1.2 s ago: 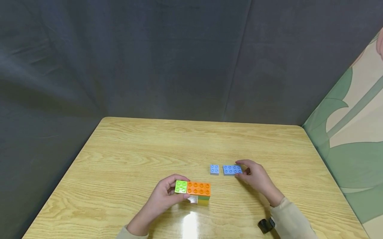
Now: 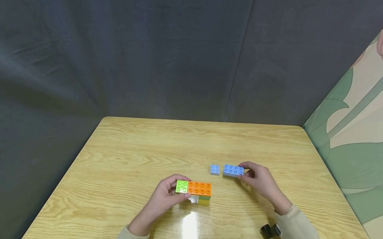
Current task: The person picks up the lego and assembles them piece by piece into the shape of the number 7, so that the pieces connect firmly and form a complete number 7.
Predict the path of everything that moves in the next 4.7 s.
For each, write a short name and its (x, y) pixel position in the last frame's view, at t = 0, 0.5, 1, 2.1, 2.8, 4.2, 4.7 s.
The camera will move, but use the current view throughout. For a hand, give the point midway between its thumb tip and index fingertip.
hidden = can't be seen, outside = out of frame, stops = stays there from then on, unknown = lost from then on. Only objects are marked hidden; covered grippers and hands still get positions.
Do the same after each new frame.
long blue 2x4 lego brick: (233, 171) (231, 170) (225, 174) (205, 178) (195, 182) (188, 184) (188, 184)
right hand: (243, 172) (241, 173) (235, 176) (215, 180) (204, 184) (197, 187) (197, 188)

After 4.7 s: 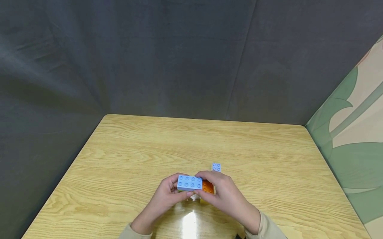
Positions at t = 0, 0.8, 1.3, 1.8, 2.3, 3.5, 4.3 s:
left hand: (196, 187) (194, 185) (192, 180) stops
right hand: (199, 186) (199, 186) (199, 187) (199, 187) (199, 187) (200, 186) (213, 178)

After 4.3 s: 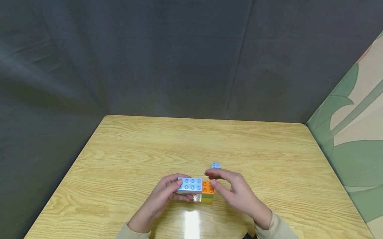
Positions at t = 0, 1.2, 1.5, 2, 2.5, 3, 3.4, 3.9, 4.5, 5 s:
small light blue 2x2 lego brick: (216, 166) (216, 166) (216, 166) (216, 168) (216, 167) (216, 168) (216, 167) (217, 169) (218, 173) (218, 177)
right hand: (212, 178) (223, 166) (223, 165) (223, 166) (221, 167) (222, 168) (222, 168) (222, 170) (224, 174) (223, 177)

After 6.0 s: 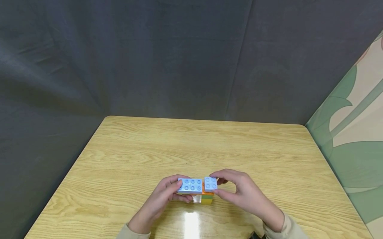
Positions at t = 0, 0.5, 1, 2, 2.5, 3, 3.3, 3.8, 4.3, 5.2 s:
yellow, green and orange lego structure: (206, 197) (206, 197) (206, 197) (206, 198) (206, 198) (206, 198) (206, 198) (206, 195) (207, 189) (208, 184)
long blue 2x4 lego brick: (190, 186) (189, 185) (190, 185) (189, 185) (190, 185) (190, 186) (190, 185) (191, 183) (194, 174) (195, 165)
small light blue 2x2 lego brick: (211, 184) (208, 185) (208, 185) (208, 187) (208, 187) (208, 187) (208, 187) (209, 183) (211, 176) (211, 167)
left hand: (192, 182) (191, 182) (192, 182) (192, 183) (192, 182) (192, 182) (192, 182) (190, 180) (186, 173) (190, 176)
right hand: (215, 185) (213, 186) (212, 187) (213, 187) (213, 188) (213, 188) (213, 188) (213, 183) (216, 175) (218, 166)

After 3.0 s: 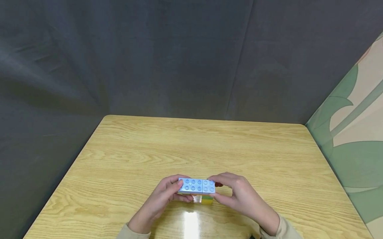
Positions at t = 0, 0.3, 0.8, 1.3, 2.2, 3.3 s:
yellow, green and orange lego structure: (206, 198) (206, 198) (207, 195) (208, 189) (209, 184) (212, 178)
long blue 2x4 lego brick: (190, 186) (190, 185) (191, 183) (194, 174) (196, 165) (200, 160)
small light blue 2x2 lego brick: (209, 187) (209, 187) (210, 183) (211, 175) (212, 167) (214, 161)
left hand: (192, 182) (192, 182) (191, 180) (187, 173) (190, 176) (194, 168)
right hand: (214, 188) (213, 188) (214, 183) (217, 175) (219, 166) (224, 159)

